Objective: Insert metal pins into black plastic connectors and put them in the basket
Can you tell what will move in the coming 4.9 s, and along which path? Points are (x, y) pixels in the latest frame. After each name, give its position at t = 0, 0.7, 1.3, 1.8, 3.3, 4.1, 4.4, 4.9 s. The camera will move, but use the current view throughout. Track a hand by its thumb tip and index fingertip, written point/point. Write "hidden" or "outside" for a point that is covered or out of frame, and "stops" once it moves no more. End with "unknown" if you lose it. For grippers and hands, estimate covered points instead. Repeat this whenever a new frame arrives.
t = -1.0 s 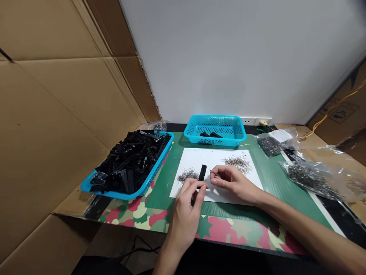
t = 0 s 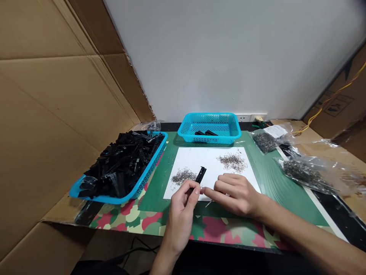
black plastic connector: (200, 177) (195, 178) (200, 182) (201, 182) (208, 183) (213, 190) (211, 193) (208, 198)
thin metal tool: (209, 203) (215, 202) (214, 205) (213, 208) (221, 205) (213, 183) (210, 175) (206, 178)
left hand: (200, 185)/(200, 197) (199, 191)/(192, 177) (200, 194)/(198, 179) (200, 194)/(199, 178) (202, 193)/(206, 178) (208, 196)/(209, 194) (209, 197)/(211, 195) (210, 198)/(213, 197)
right hand: (212, 194)/(205, 192) (211, 187)/(207, 191) (211, 192)/(208, 196) (210, 193)/(207, 197) (217, 190)/(208, 192) (223, 176)/(210, 177) (213, 178)/(208, 171) (209, 185)/(207, 183)

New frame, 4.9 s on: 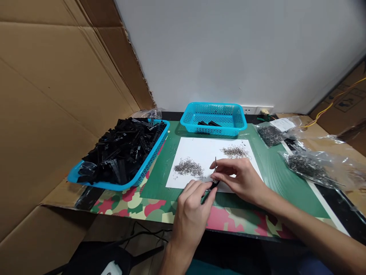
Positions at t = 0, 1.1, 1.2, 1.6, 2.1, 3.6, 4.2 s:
black plastic connector: (212, 187) (189, 118) (190, 114) (191, 117) (188, 118) hidden hidden
thin metal tool: (216, 167) (221, 179) (221, 180) (220, 180) (233, 174) stops
left hand: (213, 188)/(216, 187) (189, 119)/(190, 115) (188, 115)/(189, 112) (189, 115)/(191, 112) (186, 115)/(188, 111) (134, 138)/(128, 142) (125, 154)/(125, 154)
right hand: (213, 175)/(211, 173) (220, 168)/(216, 167) (214, 184)/(216, 178) (215, 190)/(225, 183) (236, 146)/(230, 146) (242, 169)/(242, 171) (241, 158)/(240, 163)

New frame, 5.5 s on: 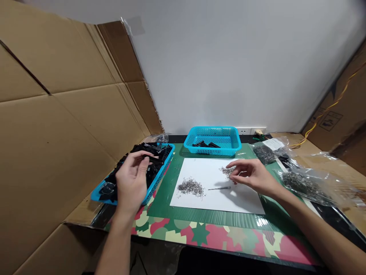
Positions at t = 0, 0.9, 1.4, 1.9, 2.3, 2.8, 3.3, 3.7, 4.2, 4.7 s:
black plastic connector: (146, 159) (211, 186) (218, 198) (220, 200) (219, 201) (216, 200) (216, 201) (217, 200) (218, 201) (190, 184)
thin metal tool: (220, 188) (220, 188) (220, 188) (220, 188) (220, 188) (220, 188) (217, 173) (217, 179) (220, 178) (220, 176)
left hand: (150, 157)/(151, 155) (216, 193)/(215, 177) (221, 204)/(223, 200) (222, 206)/(225, 208) (218, 208)/(223, 210) (217, 204)/(222, 198) (217, 204)/(222, 201) (218, 205)/(222, 203) (219, 205)/(223, 201) (193, 191)/(188, 181)
right hand: (230, 177)/(226, 170) (224, 181)/(226, 177) (227, 190)/(228, 185) (229, 192)/(228, 192) (227, 193)/(227, 195) (231, 177)/(231, 179) (231, 179)/(231, 183) (222, 186)/(225, 188) (224, 188)/(228, 196) (231, 185)/(221, 177)

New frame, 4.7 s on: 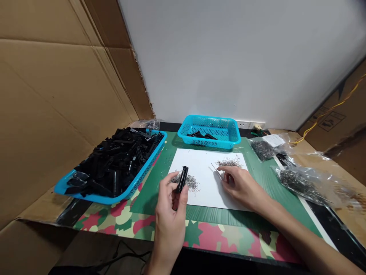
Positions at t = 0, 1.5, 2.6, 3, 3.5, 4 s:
black plastic connector: (182, 180) (186, 180) (196, 184) (194, 187) (195, 183) (194, 183)
left hand: (186, 188)/(180, 175) (191, 190)/(195, 187) (198, 195)/(199, 203) (197, 197)/(198, 207) (197, 195)/(198, 201) (196, 193)/(197, 200)
right hand: (226, 181)/(216, 173) (201, 185)/(200, 190) (198, 196)/(196, 199) (197, 196)/(197, 200) (198, 195)/(197, 197) (200, 191)/(197, 190)

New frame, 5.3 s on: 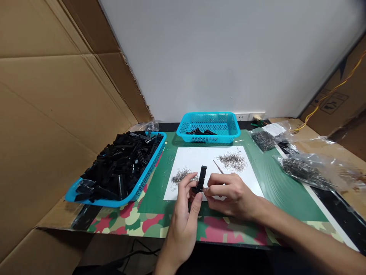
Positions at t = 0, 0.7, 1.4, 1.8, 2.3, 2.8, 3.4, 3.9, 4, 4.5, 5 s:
black plastic connector: (201, 179) (200, 180) (205, 186) (211, 186) (212, 189) (209, 198) (209, 199) (204, 198) (213, 187) (194, 127) (197, 131)
thin metal tool: (219, 168) (219, 168) (219, 168) (218, 168) (220, 165) (211, 174) (211, 180) (209, 179) (219, 155) (214, 173) (210, 173)
left hand: (198, 193)/(194, 174) (199, 193)/(200, 175) (205, 192)/(202, 182) (204, 195)/(205, 191) (208, 198)/(211, 195) (207, 200)/(211, 198) (207, 201)/(213, 200) (206, 199)/(210, 197) (206, 198)/(210, 192) (191, 131)/(188, 125) (197, 133)/(200, 131)
right hand: (209, 195)/(213, 205) (206, 196)/(204, 202) (217, 181)/(206, 189) (219, 169)/(220, 173) (223, 174)/(225, 177) (211, 188)/(211, 193) (213, 190)/(222, 203) (212, 183)/(215, 193) (218, 167)/(216, 172) (222, 176)/(221, 181) (208, 177)/(206, 179)

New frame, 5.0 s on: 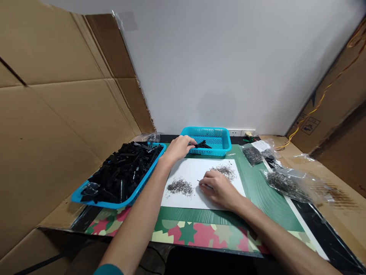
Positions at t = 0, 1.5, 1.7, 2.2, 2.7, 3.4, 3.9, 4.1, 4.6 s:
black plastic connector: hidden (116, 169) (123, 169) (180, 180) (182, 178) (191, 185) (186, 184) stops
left hand: (194, 147)/(197, 145) (126, 168)/(119, 170) (122, 161)/(117, 167) (183, 174)/(183, 171) (187, 186)/(187, 187) (199, 195)/(194, 198) (196, 196)/(193, 199) (198, 195)/(195, 200) (185, 193)/(183, 178)
right hand: (201, 187)/(199, 189) (199, 189)/(197, 192) (200, 190)/(199, 194) (200, 191)/(199, 192) (198, 187)/(201, 189) (195, 193)/(192, 195) (194, 195)/(192, 196) (195, 195)/(193, 198) (201, 194)/(201, 198)

